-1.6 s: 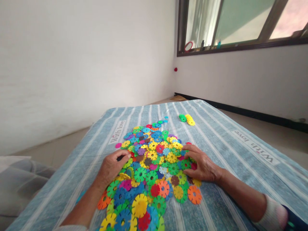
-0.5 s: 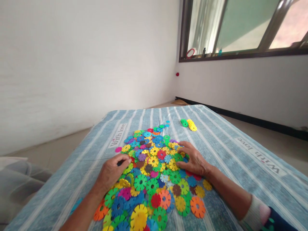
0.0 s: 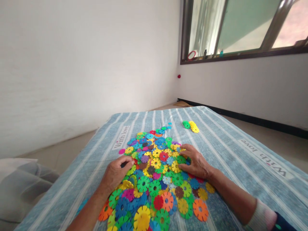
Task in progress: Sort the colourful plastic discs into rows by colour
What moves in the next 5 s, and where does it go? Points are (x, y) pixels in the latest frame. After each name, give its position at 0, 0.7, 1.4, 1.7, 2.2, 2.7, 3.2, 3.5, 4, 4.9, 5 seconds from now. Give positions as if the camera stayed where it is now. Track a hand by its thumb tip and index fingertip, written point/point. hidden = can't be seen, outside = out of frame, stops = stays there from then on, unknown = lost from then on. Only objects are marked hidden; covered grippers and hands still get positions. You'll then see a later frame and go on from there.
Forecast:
green plastic disc: (182, 160) (187, 153) (186, 124) (185, 124) (185, 124) stops
small green plastic disc: hidden hidden hidden hidden hidden hidden hidden hidden (188, 166) (195, 170) (195, 170)
right hand: (180, 165)/(179, 157) (185, 157)/(183, 149) (186, 127)/(186, 125) (185, 128)/(185, 124) (185, 128)/(185, 124) (186, 131)/(186, 126) (191, 153)/(190, 147) (186, 160)/(184, 154) (182, 169)/(178, 161) (172, 187)/(169, 175) (170, 190)/(168, 178)

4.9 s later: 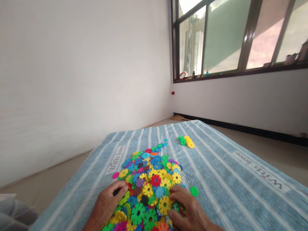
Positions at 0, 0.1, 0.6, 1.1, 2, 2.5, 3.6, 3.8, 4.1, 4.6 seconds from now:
green plastic disc: (150, 218) (150, 218) (150, 218) (150, 218) (150, 218) (150, 218) (153, 226) (153, 224) (154, 211) (164, 209)
left hand: (128, 187)/(128, 189) (128, 187)/(128, 189) (129, 188)/(130, 190) (130, 188)/(130, 191) (134, 187)/(133, 192) (138, 221)/(140, 218) (148, 229)/(151, 225) (150, 225)/(149, 224) (155, 211)/(152, 207) (169, 209)/(168, 204)
right hand: (171, 214)/(168, 200) (170, 218)/(167, 203) (185, 188)/(183, 182) (182, 201)/(177, 202) (191, 186)/(189, 189) (191, 188)/(189, 189) (191, 187)/(188, 189) (191, 188)/(188, 189) (191, 187)/(188, 190) (177, 226)/(172, 208)

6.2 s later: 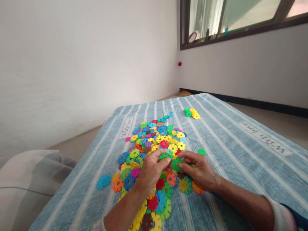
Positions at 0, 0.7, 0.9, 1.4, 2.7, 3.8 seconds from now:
green plastic disc: (165, 157) (168, 157) (171, 158) (177, 160) stops
green plastic disc: (177, 165) (177, 164) (176, 163) (178, 162) (179, 164) (184, 166)
left hand: (172, 159)/(172, 157) (173, 159)/(177, 153) (174, 160)/(178, 153) (177, 159)/(182, 153) (176, 163)/(180, 152) (174, 160)/(172, 151)
right hand: (177, 166)/(177, 162) (177, 165)/(177, 160) (178, 165)/(177, 159) (178, 161)/(179, 159) (178, 162)/(179, 161) (180, 168)/(177, 155)

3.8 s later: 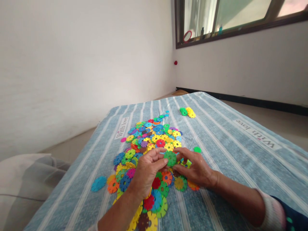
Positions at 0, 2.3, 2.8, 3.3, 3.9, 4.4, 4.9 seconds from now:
small green plastic disc: (197, 151) (197, 151) (197, 151) (197, 151) (197, 151) (195, 153) (191, 156)
green plastic disc: (170, 158) (183, 112) (183, 113) stops
right hand: (175, 167)/(172, 154) (185, 112)/(181, 112) (185, 110)/(182, 110) (186, 147)/(188, 153) (195, 141)/(194, 144) (189, 148)/(187, 149) (187, 153)/(187, 155)

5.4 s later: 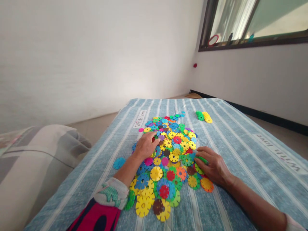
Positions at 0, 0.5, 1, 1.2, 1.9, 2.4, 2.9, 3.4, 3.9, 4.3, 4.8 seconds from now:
small green plastic disc: (202, 159) (192, 156) (197, 150) (200, 148) (201, 155) stops
green plastic disc: hidden hidden hidden hidden (195, 171) (196, 163) (195, 173) (196, 175) (195, 178) (195, 179) (197, 186)
right hand: (197, 158)/(194, 159) (187, 162)/(184, 155) (200, 150)/(199, 150) (203, 148)/(202, 150) (196, 171)/(195, 173) (197, 163)/(196, 165) (197, 170)/(195, 172) (197, 172)/(196, 175) (196, 181)/(196, 178) (196, 184)/(195, 178) (199, 189)/(201, 187)

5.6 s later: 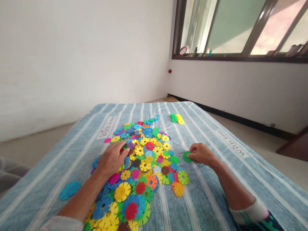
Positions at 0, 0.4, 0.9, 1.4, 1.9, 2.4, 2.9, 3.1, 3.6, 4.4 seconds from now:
green plastic disc: (188, 157) (186, 156) (177, 123) stops
left hand: (128, 148)/(127, 143) (127, 149)/(126, 144) (126, 150)/(124, 144) (126, 151)/(124, 145) (126, 150)/(125, 145) (126, 149)/(126, 144) (128, 151)/(129, 146) (128, 152)/(129, 146) (129, 152)/(130, 146) (152, 171)/(157, 164)
right hand: (189, 156)/(192, 157) (186, 156)/(190, 155) (176, 126)/(179, 125) (173, 121)/(174, 120) (176, 124)/(176, 125) (171, 151)/(170, 152) (164, 161)/(164, 162) (164, 163)/(162, 164) (152, 184)/(151, 178) (154, 176)/(156, 172)

